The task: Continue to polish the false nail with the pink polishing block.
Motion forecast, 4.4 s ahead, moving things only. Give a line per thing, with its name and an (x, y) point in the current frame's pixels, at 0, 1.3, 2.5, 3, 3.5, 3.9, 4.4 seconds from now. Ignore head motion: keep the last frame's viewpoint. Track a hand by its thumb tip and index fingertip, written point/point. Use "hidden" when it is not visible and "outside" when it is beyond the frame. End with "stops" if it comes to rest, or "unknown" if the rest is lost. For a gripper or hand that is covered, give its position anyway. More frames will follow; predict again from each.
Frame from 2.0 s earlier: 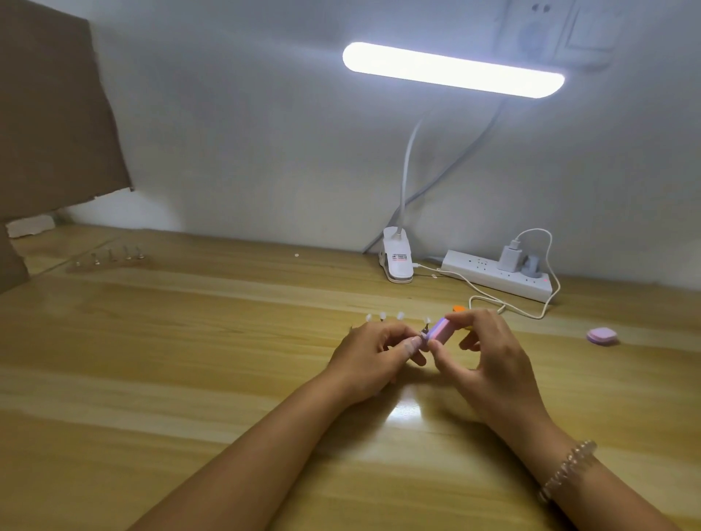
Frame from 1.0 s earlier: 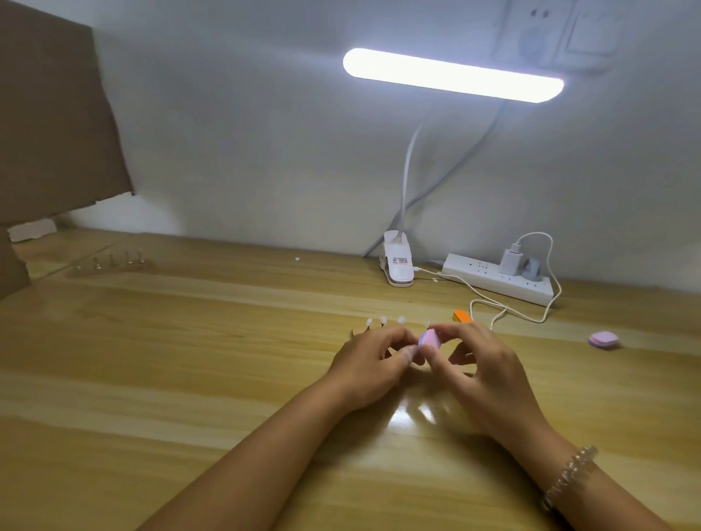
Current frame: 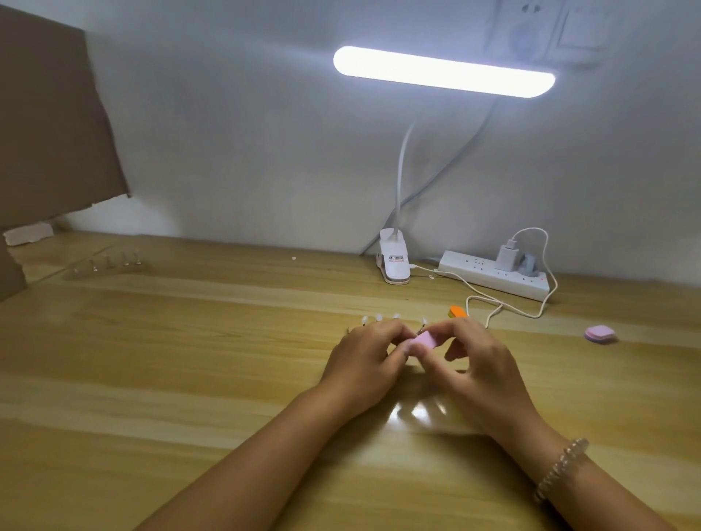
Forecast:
pink polishing block: (424, 340) (444, 329) (433, 335) (422, 346) (421, 349) (426, 339) (424, 340)
false nail on metal peg: (423, 325) (423, 325) (417, 346) (405, 354) (406, 353) (412, 345) (410, 344)
left hand: (410, 341)/(418, 341) (417, 320)/(408, 313) (416, 349)/(427, 347) (408, 351)/(422, 357) (412, 352)/(425, 357) (408, 343)/(419, 348) (410, 340)/(421, 349)
right hand: (414, 353)/(425, 344) (447, 322)/(448, 334) (424, 350)/(442, 329) (411, 356)/(432, 343) (411, 361)/(429, 344) (418, 351)/(434, 338) (417, 350)/(427, 333)

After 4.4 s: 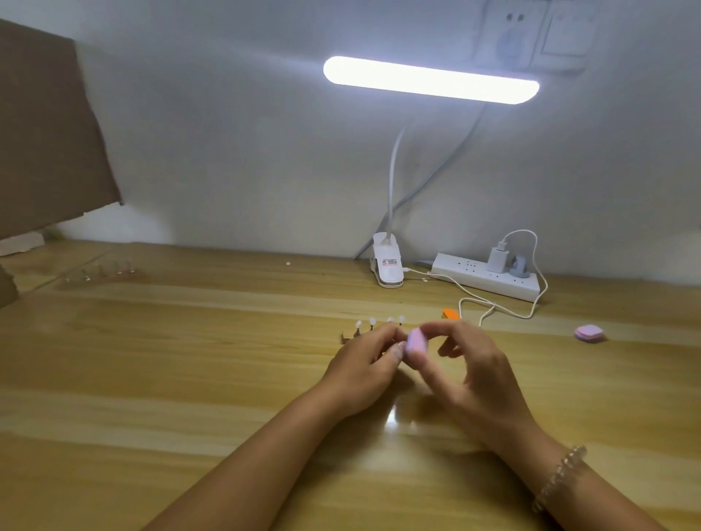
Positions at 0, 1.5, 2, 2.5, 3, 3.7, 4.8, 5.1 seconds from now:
pink polishing block: (416, 343) (412, 346) (419, 341) (426, 337) (431, 336) (415, 347) (423, 338) (418, 343)
right hand: (410, 353)/(420, 336) (403, 362)/(422, 340) (411, 362)/(426, 334) (413, 354)/(433, 333) (418, 351)/(440, 333) (407, 358)/(417, 342) (414, 348)/(427, 333) (409, 355)/(424, 337)

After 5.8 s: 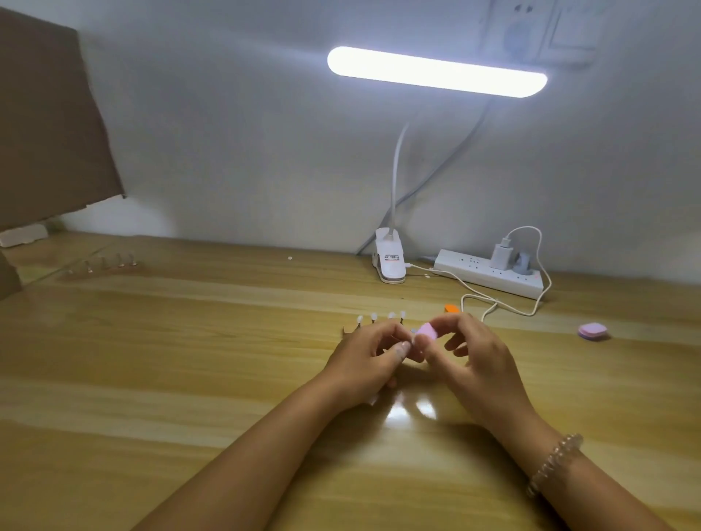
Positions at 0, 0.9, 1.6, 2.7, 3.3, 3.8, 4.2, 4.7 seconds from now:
pink polishing block: (425, 334) (428, 334) (414, 338) (418, 341) (428, 334) (423, 333) (412, 342) (436, 325)
right hand: (417, 342)/(429, 333) (413, 349)/(435, 330) (406, 353)/(422, 333) (414, 351)/(420, 338) (422, 341)/(429, 332) (421, 341)/(426, 334) (408, 349)/(415, 339) (430, 325)/(441, 318)

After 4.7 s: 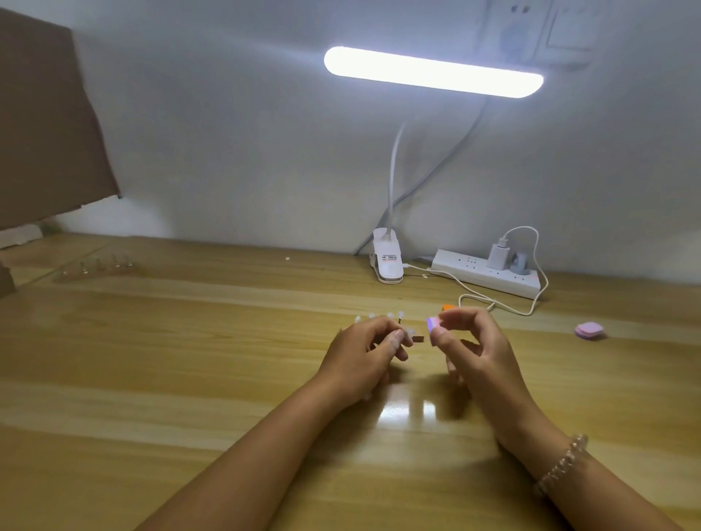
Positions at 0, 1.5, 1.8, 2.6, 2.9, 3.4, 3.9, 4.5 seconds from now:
pink polishing block: (434, 325) (419, 334) (443, 340) (438, 348) (438, 348) (438, 348) (443, 348) (449, 348)
left hand: (400, 332)/(412, 344) (404, 333)/(413, 344) (400, 334)/(412, 345) (407, 351)/(414, 347) (406, 349)/(412, 348) (404, 350)/(411, 350) (405, 349)/(409, 349) (412, 349)/(421, 349)
right hand: (427, 325)/(439, 318) (417, 344)/(413, 332) (443, 346)/(435, 329) (410, 355)/(416, 347) (414, 356)/(417, 349) (411, 358)/(408, 344) (423, 337)/(425, 320) (438, 350)/(442, 330)

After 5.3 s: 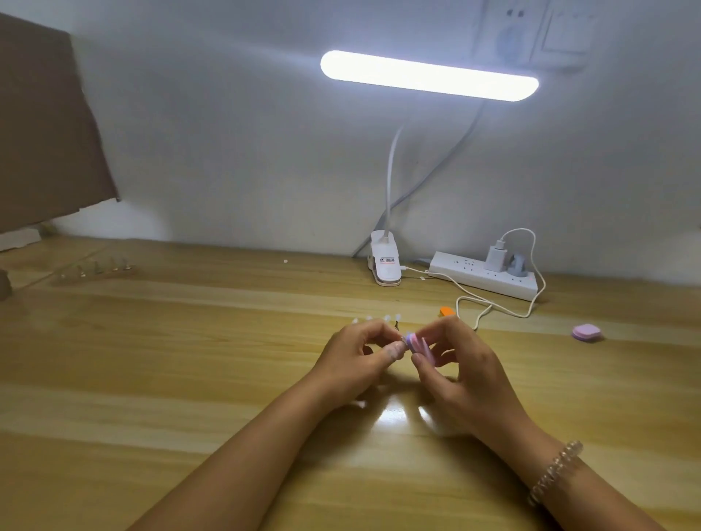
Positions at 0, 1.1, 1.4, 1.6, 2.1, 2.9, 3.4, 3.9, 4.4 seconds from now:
pink polishing block: (421, 348) (419, 349) (422, 345) (463, 346) hidden hidden hidden (451, 339) hidden
left hand: (404, 344)/(409, 347) (405, 353)/(416, 356) (411, 359)/(423, 360) (406, 343)/(414, 346) (400, 342)/(413, 351) (399, 341)/(408, 342) (386, 337)/(397, 322) (401, 339)/(403, 339) (401, 336)/(404, 337)
right hand: (411, 352)/(418, 341) (409, 352)/(416, 347) (412, 349)/(419, 341) (452, 341)/(453, 330) (414, 349)/(402, 331) (409, 354)/(409, 334) (397, 340)/(400, 338) (409, 334)/(415, 334) (416, 331)/(395, 315)

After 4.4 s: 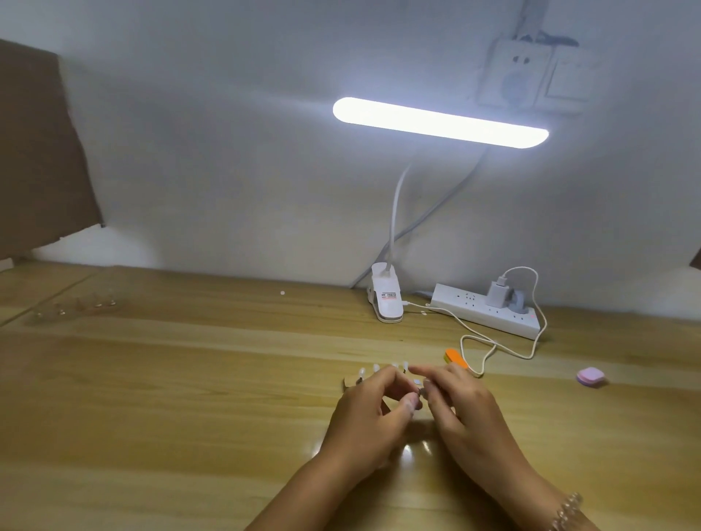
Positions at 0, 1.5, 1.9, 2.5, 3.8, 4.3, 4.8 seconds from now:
false nail on metal peg: (419, 390) (424, 395) (419, 386) (421, 374) (423, 375) (413, 366) (413, 366)
left hand: (413, 393)/(416, 394) (421, 400)/(426, 407) (404, 391)/(410, 377) (379, 389)/(365, 350) (373, 384)/(368, 366) (365, 377)/(366, 364) (371, 385)/(373, 374)
right hand: (428, 386)/(405, 368) (423, 402)/(415, 404) (411, 396)/(415, 393) (416, 371)/(422, 377) (416, 380)/(421, 366) (430, 393)/(426, 388) (429, 364)/(430, 365)

